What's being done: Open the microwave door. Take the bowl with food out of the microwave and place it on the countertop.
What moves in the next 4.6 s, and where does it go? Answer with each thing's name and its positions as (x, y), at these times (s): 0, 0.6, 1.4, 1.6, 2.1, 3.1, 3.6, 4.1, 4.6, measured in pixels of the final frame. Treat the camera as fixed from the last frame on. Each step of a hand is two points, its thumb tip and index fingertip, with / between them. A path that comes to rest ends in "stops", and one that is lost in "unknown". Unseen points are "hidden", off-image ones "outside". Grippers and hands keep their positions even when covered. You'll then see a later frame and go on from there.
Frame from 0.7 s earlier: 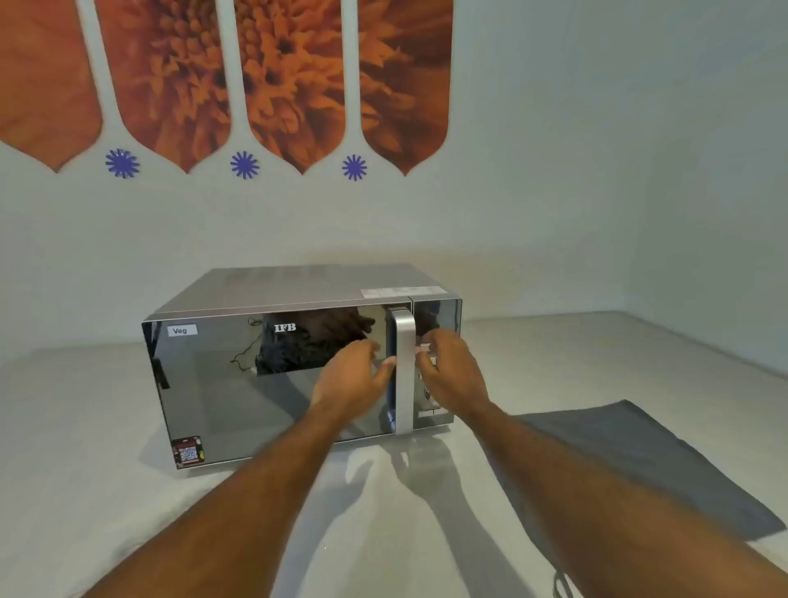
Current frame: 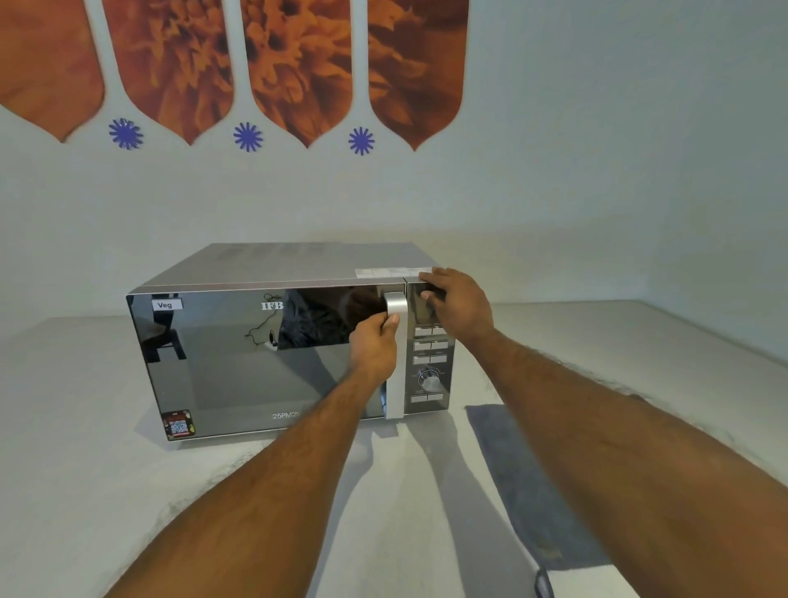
mirrored microwave door with silver handle: (273, 361) (260, 394) (195, 447) (110, 413) stops
left hand: (394, 313)/(402, 329) (386, 403)/(384, 398) (145, 580)/(154, 512) (186, 588)/(88, 522) (440, 366)/(415, 333) (286, 416)/(260, 402) (295, 345)/(280, 345) (275, 330)/(269, 346) (270, 338)/(277, 345)
right hand: (427, 292)/(424, 272) (423, 300)/(425, 273) (417, 304)/(428, 273) (414, 306)/(428, 273) (412, 320)/(426, 279) (341, 380)/(348, 363) (322, 354)/(331, 341) (320, 327)/(333, 327) (315, 331)/(322, 327)

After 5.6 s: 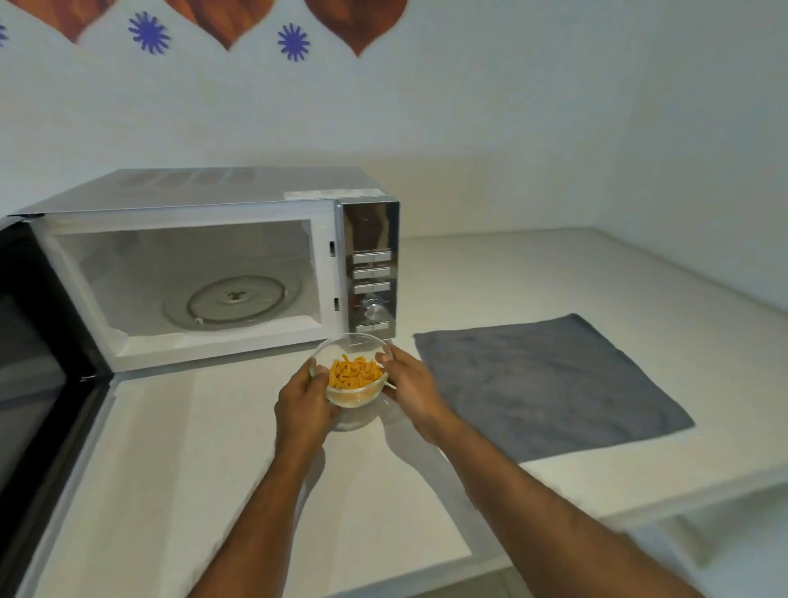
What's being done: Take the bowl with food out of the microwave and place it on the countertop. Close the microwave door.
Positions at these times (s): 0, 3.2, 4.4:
mirrored microwave door with silver handle: (31, 388) (188, 322) (193, 299)
left hand: (322, 368)/(335, 361) (389, 299)/(384, 304) (301, 217)/(293, 185)
right hand: (381, 359)/(369, 347) (332, 249)/(316, 229) (335, 212)/(350, 199)

